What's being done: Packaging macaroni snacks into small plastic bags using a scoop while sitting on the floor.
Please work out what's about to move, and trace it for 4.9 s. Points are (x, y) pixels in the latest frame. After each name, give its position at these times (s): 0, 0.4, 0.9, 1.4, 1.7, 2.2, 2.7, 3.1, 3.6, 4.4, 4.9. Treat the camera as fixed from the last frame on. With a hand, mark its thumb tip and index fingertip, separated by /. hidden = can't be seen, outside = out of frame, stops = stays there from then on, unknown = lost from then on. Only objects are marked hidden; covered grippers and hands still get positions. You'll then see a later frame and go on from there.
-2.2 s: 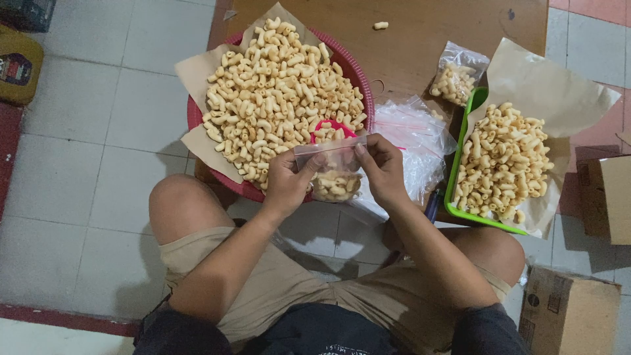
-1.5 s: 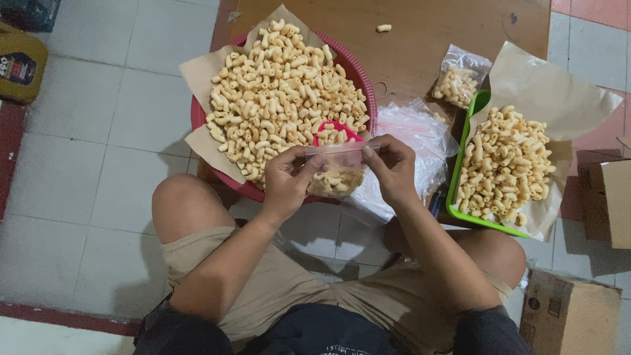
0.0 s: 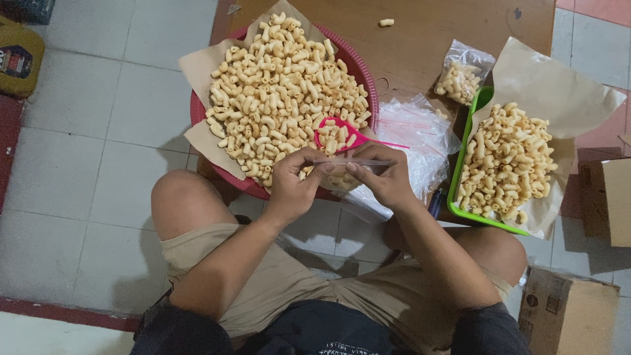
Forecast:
clear zip bag filled with macaroni: (340, 176) (340, 178) (338, 174) (338, 174) (335, 173) (336, 178) (342, 179) (339, 180) (339, 175) (340, 162) (334, 166)
left hand: (329, 163)/(328, 165) (343, 176)/(335, 165) (331, 164)/(329, 165) (328, 163)/(328, 162) (326, 163)/(326, 164) (328, 163)/(328, 166) (343, 173)/(338, 163) (339, 168)/(337, 171) (332, 161)/(325, 165) (321, 155)/(316, 156) (320, 150)/(310, 128)
right hand: (349, 167)/(353, 170) (348, 169)/(353, 172) (350, 170)/(353, 170) (351, 170)/(357, 159) (355, 163)/(359, 161) (345, 178)/(350, 166) (349, 167)/(351, 166) (344, 170)/(345, 172) (353, 159)/(358, 161) (371, 144)/(370, 144) (343, 184)/(341, 157)

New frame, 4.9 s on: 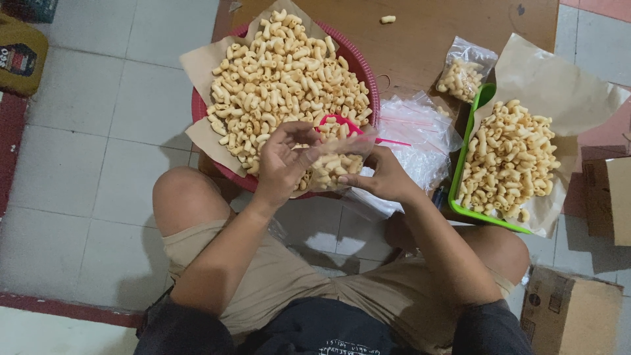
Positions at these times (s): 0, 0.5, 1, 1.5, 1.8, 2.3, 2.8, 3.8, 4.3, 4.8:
clear zip bag filled with macaroni: (335, 164) (331, 152) (336, 146) (331, 136) (339, 133) (341, 139) (336, 143) (339, 147) (331, 146) (333, 149)
left hand: (321, 148)/(312, 126) (325, 152)/(322, 144) (336, 160)/(326, 139) (340, 166)/(323, 130) (344, 177)/(328, 132) (336, 170)/(327, 133) (334, 161)/(328, 139) (331, 155)/(331, 141) (325, 152)/(321, 135) (327, 156)/(324, 136)
right hand: (345, 182)/(343, 155) (339, 188)/(338, 157) (347, 166)/(346, 156) (345, 174)/(345, 148) (343, 172)/(346, 151) (345, 171)/(344, 160) (354, 151)/(352, 151) (349, 160)/(351, 151) (341, 170)/(343, 152) (338, 177)/(340, 152)

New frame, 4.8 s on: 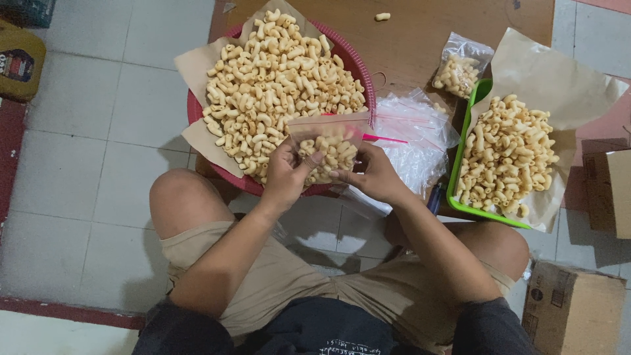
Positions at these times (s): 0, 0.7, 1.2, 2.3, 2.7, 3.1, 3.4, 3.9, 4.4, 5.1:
clear zip bag filled with macaroni: (328, 149) (331, 130) (323, 122) (419, 68) stops
pink plastic scoop: (364, 137) (364, 137) (364, 137) (364, 137) (361, 133) (361, 120) (356, 128) stops
clear zip bag with red seal line: hidden hidden hidden hidden hidden hidden hidden (397, 155) (372, 174) (359, 140)
left hand: (322, 155)/(319, 136) (336, 173)/(320, 135) (332, 166)/(312, 131) (326, 157)/(322, 137) (322, 150)/(323, 142) (319, 146)/(321, 140) (323, 154)/(326, 149) (325, 155)/(326, 150) (347, 180)/(336, 143) (321, 153)/(317, 155)
right hand: (334, 177)/(336, 151) (335, 177)/(336, 150) (339, 168)/(344, 143) (403, 114)/(414, 102) (383, 145)/(380, 139) (390, 114)/(394, 100) (399, 140)/(404, 130) (396, 154)/(397, 143) (390, 163)/(378, 173) (399, 130)/(393, 130)

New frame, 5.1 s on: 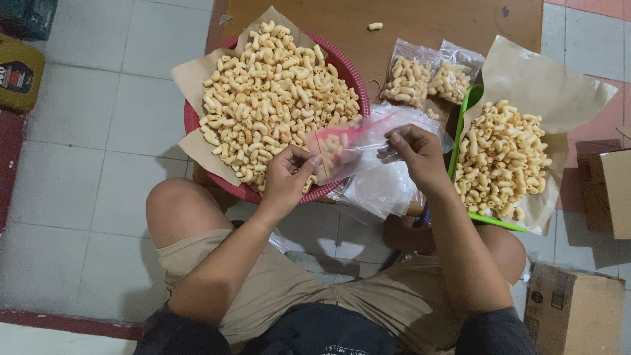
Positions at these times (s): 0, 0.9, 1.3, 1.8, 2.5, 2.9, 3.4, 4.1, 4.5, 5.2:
clear zip bag with red seal line: (353, 146) (353, 150) (351, 148) (334, 143) (333, 159) (323, 159) (335, 159) (347, 170) (349, 198) (338, 188)
left hand: (316, 159)/(312, 161) (322, 165)/(323, 169) (324, 162)/(325, 168) (318, 164)/(312, 171) (323, 175)/(314, 175) (322, 179)/(316, 179) (319, 177)/(315, 169) (334, 189)/(337, 146) (359, 212)/(355, 156) (356, 212)/(338, 153)
right hand: (393, 135)/(387, 135) (404, 126)/(397, 138) (406, 125)/(400, 130) (381, 145)/(395, 141) (351, 169)/(348, 172) (330, 177)/(343, 165) (364, 162)/(365, 153) (372, 167)/(373, 177) (347, 208)/(348, 181) (338, 207)/(335, 205)

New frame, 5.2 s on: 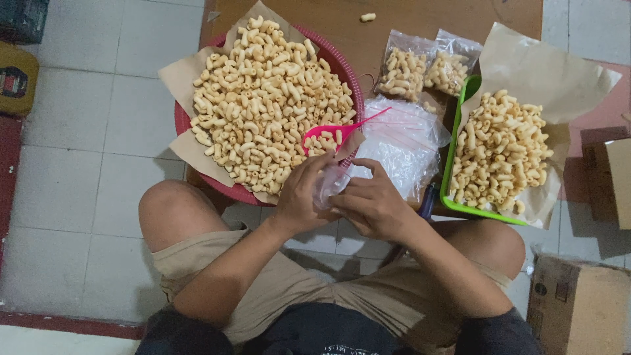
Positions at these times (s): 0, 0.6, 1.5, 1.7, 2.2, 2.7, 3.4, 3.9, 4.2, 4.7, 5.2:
pink plastic scoop: (346, 130) (346, 130) (351, 126) (354, 127) (367, 125) (366, 128) (366, 128) (363, 133) (363, 132) (392, 116) (350, 163)
clear zip bag with red seal line: (332, 187) (284, 162) (279, 151) (281, 152) (284, 156) (287, 156) (289, 156) (289, 154) (293, 156) (308, 159) (308, 169)
left hand: (351, 211)/(331, 151) (310, 166)/(280, 129) (301, 157)/(271, 124) (303, 156)/(273, 125) (307, 156)/(276, 126) (308, 158)/(278, 127) (308, 157)/(278, 126) (308, 156)/(281, 125) (311, 159)/(285, 126) (326, 167)/(298, 128) (336, 169)/(306, 130)
right hand: (332, 206)/(329, 204) (380, 131)/(392, 101) (367, 125)/(386, 98) (376, 116)/(381, 106) (396, 113)/(401, 114) (390, 122)/(398, 118) (399, 116)/(403, 118) (393, 118)/(397, 120) (399, 114)/(399, 121) (448, 102)/(442, 110) (375, 176)/(396, 169)

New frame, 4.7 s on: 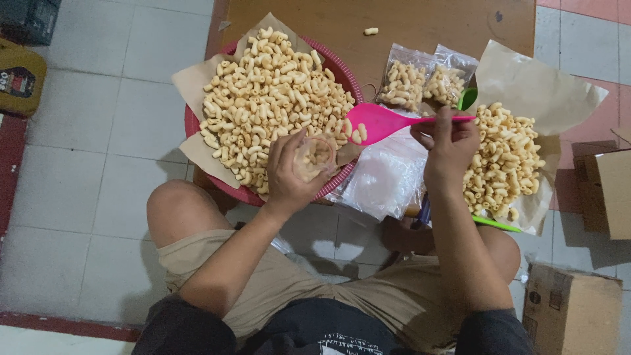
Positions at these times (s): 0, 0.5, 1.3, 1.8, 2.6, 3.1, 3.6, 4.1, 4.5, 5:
pink plastic scoop: (396, 121) (357, 162) (372, 133) (355, 138) (351, 143) (375, 126) (376, 133) (386, 123) (351, 155) (353, 141)
clear zip bag with red seal line: (314, 160) (314, 169) (279, 143) (281, 146) (282, 147) (297, 155) (299, 155) (304, 157) (302, 163) (270, 147)
left hand: (331, 168)/(306, 130) (342, 170)/(315, 131) (307, 148)/(265, 110) (309, 150)/(269, 116) (308, 152)/(270, 116) (317, 159)/(282, 123) (320, 161)/(287, 124) (323, 165)/(293, 128) (325, 164)/(290, 127) (298, 149)/(251, 114)
right hand: (449, 109)/(443, 117) (381, 175)/(401, 169) (389, 127)/(401, 127) (383, 124)/(387, 130) (378, 129)/(380, 135) (416, 113)/(416, 120) (418, 111)/(414, 122) (442, 108)/(438, 115) (374, 181)/(399, 165) (368, 133)/(379, 133)

